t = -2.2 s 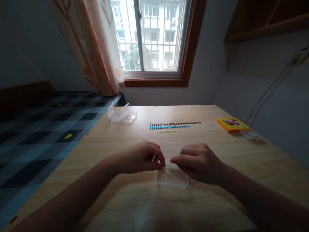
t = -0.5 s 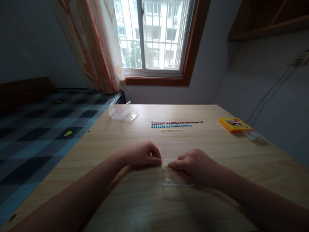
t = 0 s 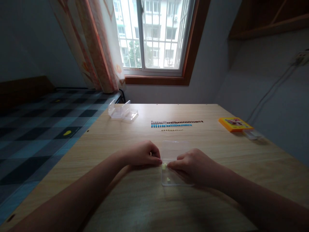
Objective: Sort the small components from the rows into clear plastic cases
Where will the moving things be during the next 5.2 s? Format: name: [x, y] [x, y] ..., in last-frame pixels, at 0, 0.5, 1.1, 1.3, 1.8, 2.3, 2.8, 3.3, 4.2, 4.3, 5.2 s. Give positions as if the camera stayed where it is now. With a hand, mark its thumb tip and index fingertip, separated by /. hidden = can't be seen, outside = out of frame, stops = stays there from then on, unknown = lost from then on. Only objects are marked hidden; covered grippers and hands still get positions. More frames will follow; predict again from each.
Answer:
small pale yellow bead: [168, 179] [168, 179] [168, 179] [168, 179] [168, 179] [168, 179] [169, 180] [172, 172] [170, 166] stops
right hand: [176, 170]/[174, 174] [177, 173]/[178, 178] [174, 173]/[176, 176] [174, 172]/[174, 176] [178, 171]/[181, 175] [178, 170]/[180, 175] [175, 180]/[170, 185] [176, 172]/[182, 177] [176, 166]/[178, 173] [176, 165]/[178, 172] [177, 167]/[178, 174]

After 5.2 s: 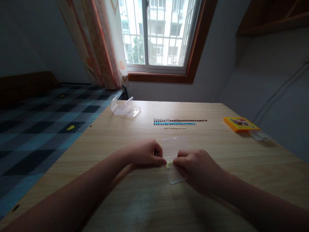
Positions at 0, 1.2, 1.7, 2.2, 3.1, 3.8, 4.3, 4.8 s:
small pale yellow bead: hidden hidden [165, 127] [165, 127] hidden hidden [162, 128] [158, 142]
left hand: [166, 165]/[159, 164] [166, 163]/[159, 164] [165, 162]/[163, 160] [162, 155]/[165, 152] [163, 128]/[164, 127] unknown
right hand: [180, 166]/[180, 173] [181, 167]/[181, 173] [188, 141]/[184, 142] [191, 127]/[188, 127] [190, 125]/[186, 126] [189, 125]/[185, 126] [190, 125]/[185, 126] [194, 123]/[189, 124]

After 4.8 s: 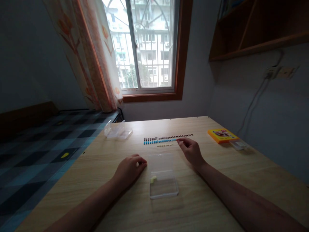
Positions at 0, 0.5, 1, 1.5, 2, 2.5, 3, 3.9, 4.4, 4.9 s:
small pale yellow bead: [146, 163] [147, 165] [147, 165] [147, 165] [147, 165] [147, 165] [145, 162] [159, 185] [159, 186] [156, 182]
small pale yellow bead: hidden hidden [145, 161] [158, 185] [159, 191] stops
left hand: [145, 163]/[146, 165] [142, 165]/[145, 166] [143, 162]/[144, 164] [156, 185]/[158, 190] [144, 162]/[146, 163] [146, 165]/[148, 166] [144, 162]/[145, 164] [151, 176]/[153, 175] [153, 199]/[157, 175] [154, 200]/[157, 176]
right hand: [178, 141]/[176, 141] [179, 142]/[178, 142] [180, 142]/[178, 142] [177, 146]/[174, 145] [177, 147]/[174, 146] [176, 147]/[174, 147] [175, 154]/[171, 154] [169, 182]/[163, 186] [169, 189]/[164, 195] [165, 185]/[160, 189]

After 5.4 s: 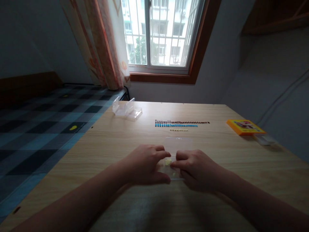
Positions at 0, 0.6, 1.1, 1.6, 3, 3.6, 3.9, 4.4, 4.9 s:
small pale yellow bead: [174, 174] [174, 174] [174, 174] [174, 173] [175, 174] [175, 171] [175, 171] [172, 166] [172, 166]
right hand: [181, 170]/[174, 173] [180, 170]/[174, 172] [181, 169]/[173, 171] [180, 172]/[174, 176] [180, 175]/[179, 178] [183, 169]/[178, 173] [184, 171]/[177, 176] [179, 167]/[176, 171] [179, 167]/[176, 171]

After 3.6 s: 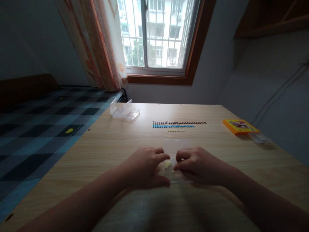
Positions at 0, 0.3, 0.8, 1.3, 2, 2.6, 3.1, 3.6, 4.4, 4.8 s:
small pale yellow bead: [173, 171] [173, 172] [170, 167] [170, 166] [170, 166] hidden hidden hidden hidden hidden
small pale yellow bead: hidden hidden hidden hidden hidden [176, 131] [176, 131] [176, 131] [176, 131] [182, 124]
left hand: [168, 186]/[170, 162] [169, 186]/[170, 161] [169, 186]/[170, 161] [169, 186]/[170, 162] [169, 186]/[170, 161] [168, 184]/[169, 162] [155, 140]/[146, 151] [154, 138]/[145, 149] stops
right hand: [180, 170]/[176, 174] [181, 171]/[175, 176] [177, 168]/[173, 172] [176, 168]/[173, 172] [176, 167]/[174, 172] [196, 134]/[190, 135] [180, 132]/[176, 130] [175, 128]/[171, 126] [178, 131]/[175, 130] [183, 124]/[181, 124]

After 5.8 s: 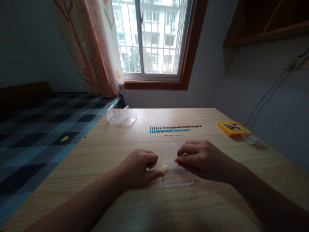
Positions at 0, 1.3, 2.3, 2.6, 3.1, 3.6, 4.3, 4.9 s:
small pale yellow bead: [175, 161] [169, 173] [166, 168] stops
left hand: [163, 173]/[148, 171] [165, 189]/[166, 166] [163, 183]/[166, 163] [164, 183]/[166, 163] [164, 183]/[166, 163] [155, 153]/[150, 158] [153, 145]/[154, 146] [152, 145]/[153, 146]
right hand: [181, 161]/[178, 165] [176, 175]/[172, 180] [174, 173]/[168, 176] [174, 172]/[167, 175] [173, 172]/[167, 174] [192, 131]/[186, 130] [176, 134]/[174, 134] [175, 137]/[174, 137]

